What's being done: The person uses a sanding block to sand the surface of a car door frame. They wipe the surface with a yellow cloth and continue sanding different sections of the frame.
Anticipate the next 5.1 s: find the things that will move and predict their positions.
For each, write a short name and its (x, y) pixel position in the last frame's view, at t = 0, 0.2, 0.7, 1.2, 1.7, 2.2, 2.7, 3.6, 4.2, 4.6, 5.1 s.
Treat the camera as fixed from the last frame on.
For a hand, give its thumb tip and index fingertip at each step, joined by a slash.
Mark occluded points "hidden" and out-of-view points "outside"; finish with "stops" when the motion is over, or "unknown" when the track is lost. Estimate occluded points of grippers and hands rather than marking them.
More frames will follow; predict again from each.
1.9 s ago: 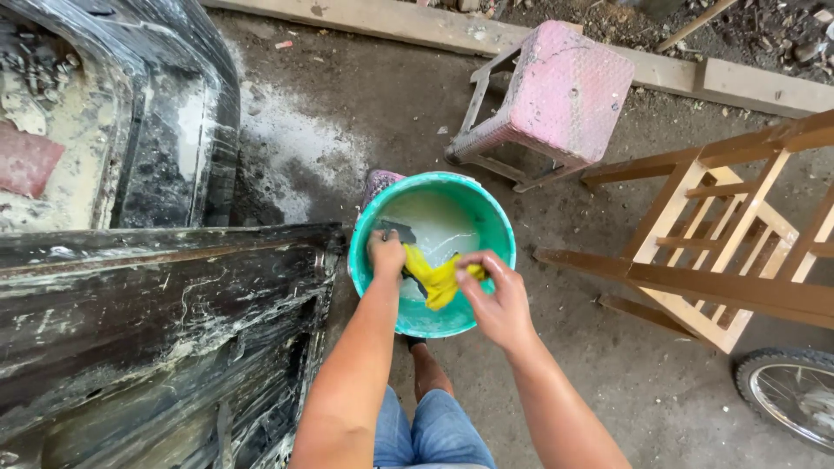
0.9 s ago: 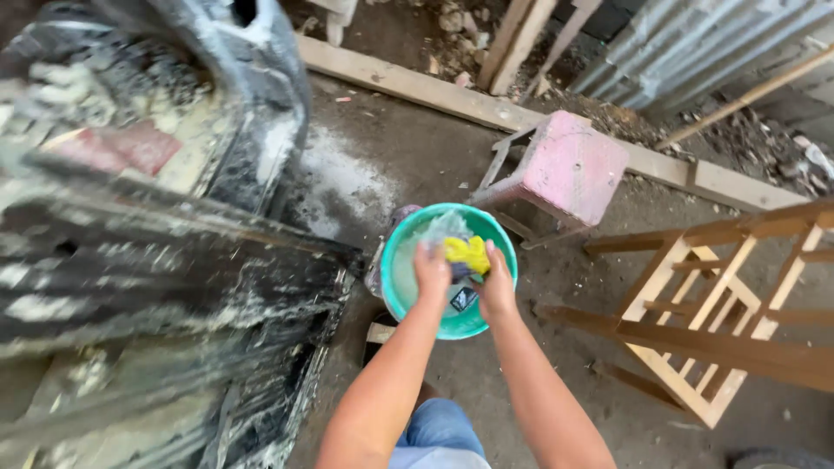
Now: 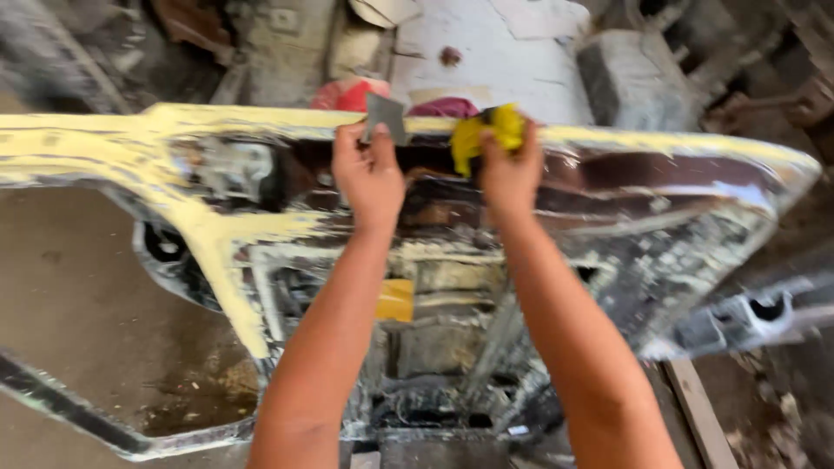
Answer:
grey sanding block: (384, 117) (334, 204) (349, 270) (247, 268) (143, 202) (142, 154) outside outside outside outside outside
yellow and dark grey cloth: (485, 134) (385, 211) (449, 259) (393, 259) (240, 145) (197, 107) (127, 13) (97, 269) outside outside outside
left hand: (380, 127)/(375, 129) (335, 223)/(326, 226) (352, 285)/(339, 288) (263, 268)/(248, 270) (153, 228)/(137, 234) (200, 234)/(161, 166) (32, 255)/(22, 159) outside outside outside outside
right hand: (489, 134)/(517, 115) (384, 226)/(387, 197) (445, 275)/(441, 244) (427, 260)/(393, 256) (245, 117)/(239, 85) (188, 117)/(172, 84) (122, 13)/outside (91, 269)/outside outside outside outside

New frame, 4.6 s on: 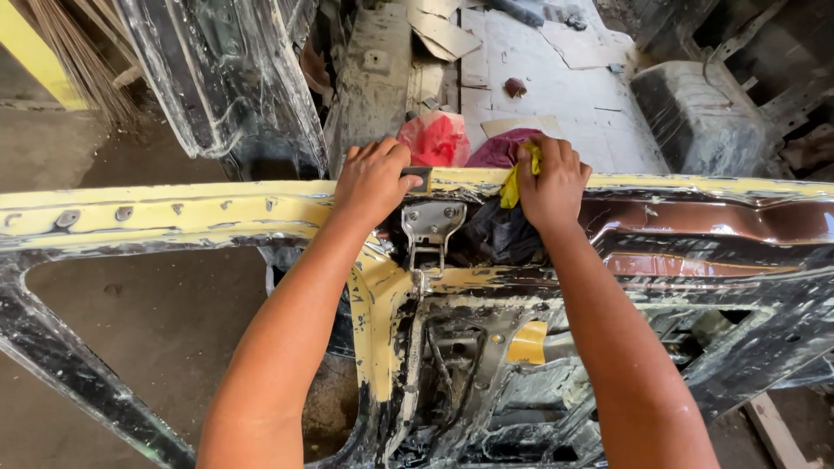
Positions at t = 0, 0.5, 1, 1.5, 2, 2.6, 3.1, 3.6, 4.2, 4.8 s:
grey sanding block: (416, 180) (434, 172) (449, 166) (477, 168) (482, 172) (436, 174) (472, 167) (470, 176) (435, 174) (430, 176)
left hand: (419, 183)/(403, 165) (442, 181)/(429, 159) (460, 180)/(444, 153) (482, 184)/(465, 155) (487, 183)/(465, 153) (452, 185)/(420, 137) (500, 217)/(475, 178) (513, 231)/(473, 181) (498, 229)/(451, 186) (492, 227)/(442, 184)

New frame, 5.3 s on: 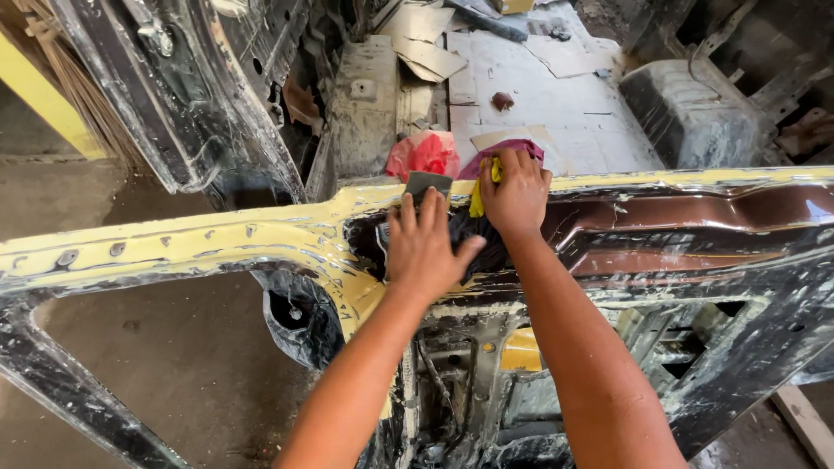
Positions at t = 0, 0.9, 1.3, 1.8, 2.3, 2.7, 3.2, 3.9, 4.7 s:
grey sanding block: (429, 186) (412, 183) (404, 188) (365, 192) (366, 191) (385, 193) (382, 195) (376, 194) (372, 193)
yellow and dark grey cloth: (478, 211) (478, 208) (475, 212) (423, 188) (419, 194) (415, 192) (412, 194) stops
left hand: (486, 245)/(446, 196) (467, 243)/(417, 195) (461, 247)/(412, 192) (431, 242)/(380, 199) (426, 241)/(380, 202) (431, 250)/(383, 204) (430, 248)/(382, 207) (430, 246)/(377, 201) (436, 244)/(380, 208)
right hand: (486, 162)/(496, 160) (487, 160)/(497, 163) (484, 162)/(494, 161) (409, 173)/(418, 166) (411, 169)/(418, 166) (412, 168)/(418, 165) (406, 170)/(411, 169) stops

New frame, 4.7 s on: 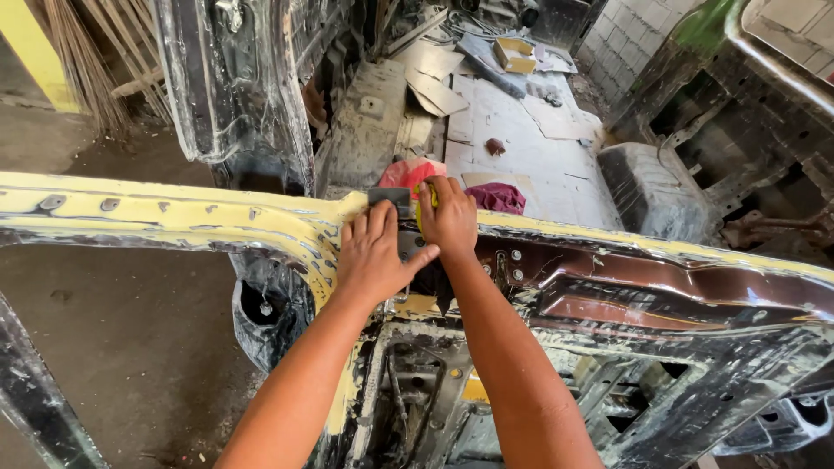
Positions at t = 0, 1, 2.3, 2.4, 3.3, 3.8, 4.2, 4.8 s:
grey sanding block: (390, 198) (380, 198) (396, 203) (388, 201) (397, 204) (379, 207) (367, 205) (378, 218)
left hand: (442, 258)/(392, 214) (436, 249)/(385, 211) (439, 260)/(392, 211) (436, 260)/(391, 210) (436, 263)/(395, 215) (404, 259)/(369, 207) (395, 271)/(363, 207) (376, 262)/(369, 213)

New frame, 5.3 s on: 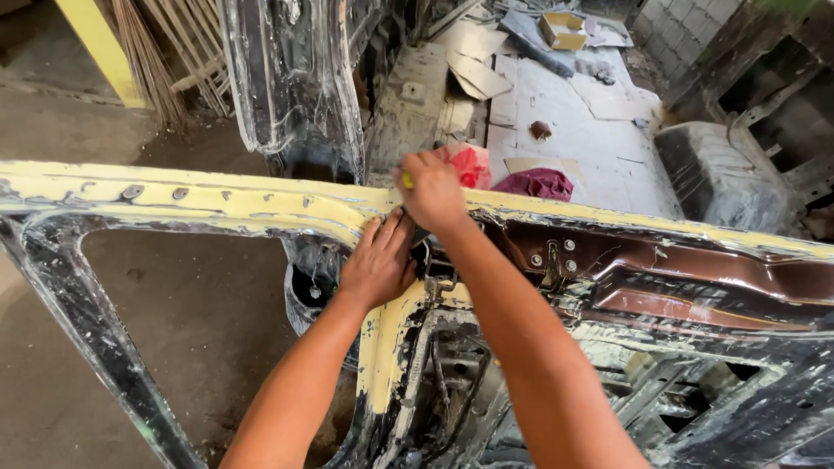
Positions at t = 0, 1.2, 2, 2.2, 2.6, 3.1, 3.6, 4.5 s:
grey sanding block: (412, 228) (446, 186) (467, 195) (468, 194) (461, 178) (458, 179) (466, 188) (428, 185)
yellow and dark grey cloth: (408, 182) (491, 224) stops
left hand: (414, 261)/(411, 217) (445, 231)/(447, 194) (456, 230)/(462, 193) (457, 232)/(462, 196) (456, 229)/(466, 191) (456, 229)/(463, 190) (460, 235)/(464, 199) (426, 221)/(421, 193)
right hand: (394, 171)/(406, 170) (511, 189)/(518, 183) (501, 188)/(517, 182) (500, 186)/(517, 182) (501, 186)/(516, 180) (509, 190)/(515, 181) (508, 188)/(514, 179) (497, 192)/(503, 182)

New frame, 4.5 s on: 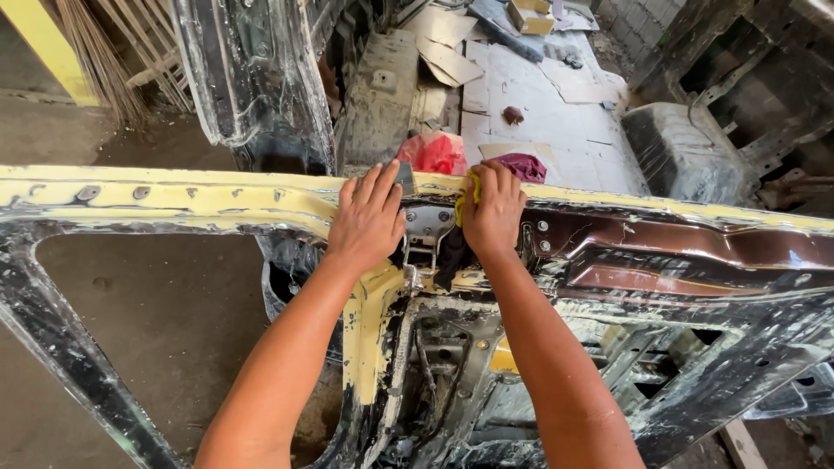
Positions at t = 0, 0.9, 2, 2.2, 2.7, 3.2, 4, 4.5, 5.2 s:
grey sanding block: (401, 177) (326, 176) (356, 181) (353, 182) (385, 179) (416, 176) (344, 188) (321, 182) (327, 186)
yellow and dark grey cloth: (463, 212) (371, 194) (364, 240) (382, 194) (376, 188) (288, 186) (205, 195) (199, 205) (201, 209)
left hand: (401, 213)/(395, 185) (321, 179)/(308, 169) (347, 184)/(340, 175) (354, 191)/(361, 180) (394, 202)/(370, 173) (276, 163)/(276, 162) (283, 190)/(251, 164) (274, 180)/(250, 173) (277, 187)/(256, 169)
right hand: (470, 180)/(475, 170) (355, 198)/(392, 177) (357, 259)/(364, 226) (377, 198)/(398, 170) (398, 191)/(387, 159) (419, 182)/(431, 162) (344, 191)/(353, 174) (324, 194)/(367, 133) (321, 188)/(359, 154)

